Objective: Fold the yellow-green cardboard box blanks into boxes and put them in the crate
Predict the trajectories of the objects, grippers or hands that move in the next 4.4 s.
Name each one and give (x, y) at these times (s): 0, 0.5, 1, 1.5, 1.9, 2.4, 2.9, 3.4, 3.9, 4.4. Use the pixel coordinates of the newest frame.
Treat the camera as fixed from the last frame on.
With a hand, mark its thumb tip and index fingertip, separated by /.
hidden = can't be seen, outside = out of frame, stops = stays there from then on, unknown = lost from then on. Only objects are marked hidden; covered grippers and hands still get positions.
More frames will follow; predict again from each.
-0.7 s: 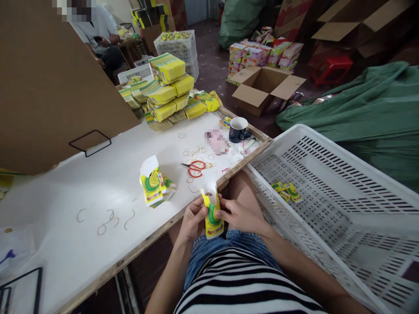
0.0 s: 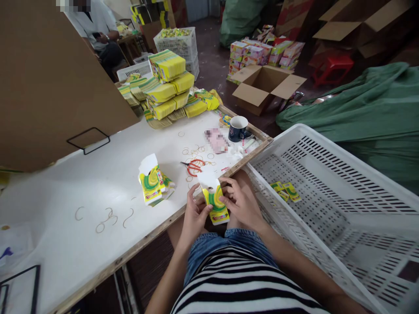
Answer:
yellow-green cardboard box: (215, 201) (220, 207) (221, 206) (218, 205) (223, 204) (226, 203) (251, 190) (280, 174) stops
yellow-green cardboard box: hidden hidden hidden hidden hidden hidden (152, 183) (151, 183) (171, 192) (199, 201)
left hand: (214, 205)/(200, 185) (218, 212)/(207, 186) (221, 206)/(215, 189) (217, 205)/(210, 188) (222, 203)/(215, 185) (225, 202)/(219, 186) (160, 202)/(154, 189) (158, 203)/(157, 197) (165, 215)/(170, 209) (187, 201)/(196, 191)
right hand: (219, 198)/(218, 182) (223, 191)/(218, 184) (223, 198)/(218, 188) (220, 197)/(215, 186) (223, 192)/(218, 185) (224, 188)/(222, 187) (262, 171)/(262, 167) (205, 194)/(203, 198) (193, 191)/(190, 203) (208, 195)/(208, 194)

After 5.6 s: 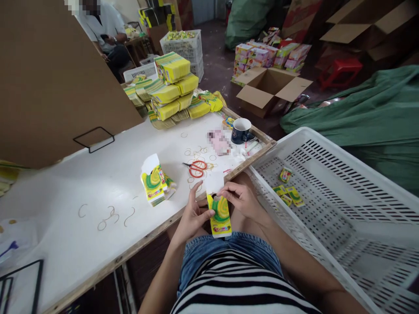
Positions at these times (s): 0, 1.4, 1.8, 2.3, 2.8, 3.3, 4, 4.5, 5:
yellow-green cardboard box: (219, 210) (223, 208) (279, 179) hidden hidden hidden hidden hidden hidden
yellow-green cardboard box: hidden hidden (150, 181) (169, 187) (200, 208) (207, 203) (215, 213) (215, 209) (215, 208)
left hand: (216, 212)/(207, 187) (222, 205)/(217, 189) (166, 197)/(161, 185) (171, 212)/(171, 204) (194, 207)/(204, 196) (202, 200)/(206, 200) (212, 214)/(204, 189) (215, 208)/(211, 191) (216, 208)/(213, 190)
right hand: (221, 193)/(218, 193) (227, 191)/(223, 191) (253, 180)/(252, 174) (206, 193)/(200, 199) (211, 200)/(213, 200) (211, 201)/(213, 202) (219, 196)/(218, 201) (219, 201)/(215, 191) (220, 200)/(218, 188)

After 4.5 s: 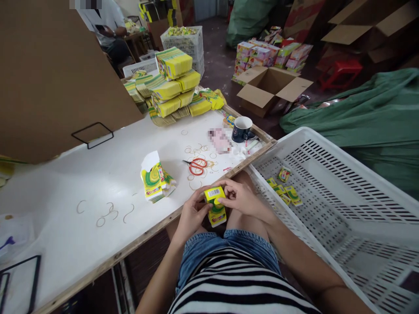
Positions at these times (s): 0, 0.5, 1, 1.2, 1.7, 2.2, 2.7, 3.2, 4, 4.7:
yellow-green cardboard box: (216, 206) (216, 204) (219, 206) (273, 171) (275, 166) stops
yellow-green cardboard box: hidden hidden hidden hidden (156, 180) (204, 186) (213, 177) (207, 203) (212, 197) (217, 208)
left hand: (215, 205)/(211, 188) (216, 205)/(213, 187) (214, 202)/(210, 185) (179, 193)/(167, 177) (164, 202)/(167, 196) (197, 204)/(192, 193) (194, 189)/(190, 186) (199, 206)/(210, 196) (208, 199)/(194, 180) (213, 209)/(206, 185)
right hand: (220, 198)/(215, 188) (220, 198)/(218, 186) (228, 188)/(225, 185) (261, 172)/(264, 163) (208, 188)/(203, 197) (213, 187)/(213, 189) (221, 178)/(221, 182) (214, 195)/(212, 195) (215, 195)/(215, 179) (221, 191)/(216, 179)

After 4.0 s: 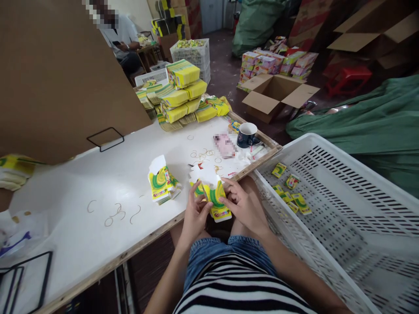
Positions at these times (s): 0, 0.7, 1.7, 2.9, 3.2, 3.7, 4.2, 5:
yellow-green cardboard box: (217, 200) (222, 211) (222, 208) (295, 182) stops
yellow-green cardboard box: (198, 185) (198, 185) (198, 185) (210, 193) (215, 200) (221, 204) (222, 209) (228, 209)
left hand: (213, 202)/(200, 183) (218, 212)/(211, 188) (221, 207)/(217, 190) (207, 198)/(205, 190) (213, 203)/(211, 195) (217, 206)/(218, 199) (219, 203)/(225, 202) (223, 208)/(216, 187)
right hand: (220, 198)/(220, 183) (227, 194)/(221, 183) (226, 202)/(221, 190) (222, 193)/(213, 181) (222, 196)/(213, 180) (225, 198)/(221, 188) (224, 198)/(223, 193) (230, 194)/(225, 192)

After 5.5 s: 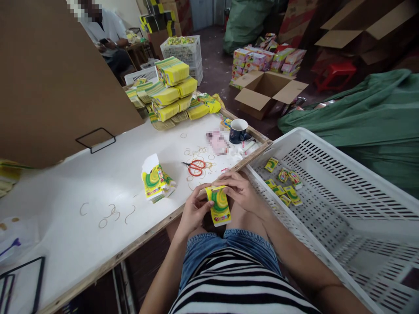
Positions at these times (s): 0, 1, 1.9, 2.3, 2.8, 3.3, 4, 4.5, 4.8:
yellow-green cardboard box: (219, 204) (217, 202) (263, 172) hidden hidden hidden hidden hidden hidden
yellow-green cardboard box: hidden hidden (151, 181) (152, 181) (199, 196) (203, 197) (214, 207) stops
left hand: (217, 203)/(211, 186) (216, 200)/(211, 184) (162, 193)/(152, 182) (156, 200)/(159, 192) (190, 198)/(198, 187) (199, 195)/(202, 189) (211, 208)/(201, 184) (214, 203)/(210, 188) (215, 203)/(210, 187)
right hand: (224, 187)/(217, 185) (219, 194)/(218, 183) (261, 176)/(261, 176) (185, 183)/(183, 192) (206, 194)/(209, 190) (207, 195)/(206, 197) (215, 189)/(212, 187) (216, 196)/(211, 187) (216, 197)/(212, 186)

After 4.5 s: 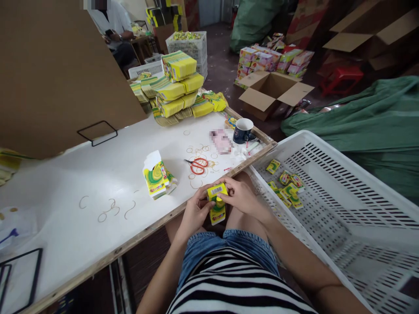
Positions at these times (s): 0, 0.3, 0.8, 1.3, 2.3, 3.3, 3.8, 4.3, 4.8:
yellow-green cardboard box: hidden hidden hidden (155, 176) (207, 196) (212, 194) (220, 211) (219, 204) (220, 202)
left hand: (217, 203)/(214, 186) (218, 202)/(214, 185) (219, 199)/(214, 185) (166, 192)/(164, 183) (200, 198)/(208, 189) (210, 196)/(197, 179) (217, 213)/(210, 192) (218, 205)/(215, 186) (220, 203)/(216, 184)
right hand: (219, 195)/(215, 186) (219, 196)/(215, 185) (224, 186)/(221, 184) (239, 177)/(237, 176) (215, 194)/(214, 193) (218, 193)/(220, 184) (222, 193)/(219, 199) (223, 195)/(218, 186) (223, 196)/(219, 184)

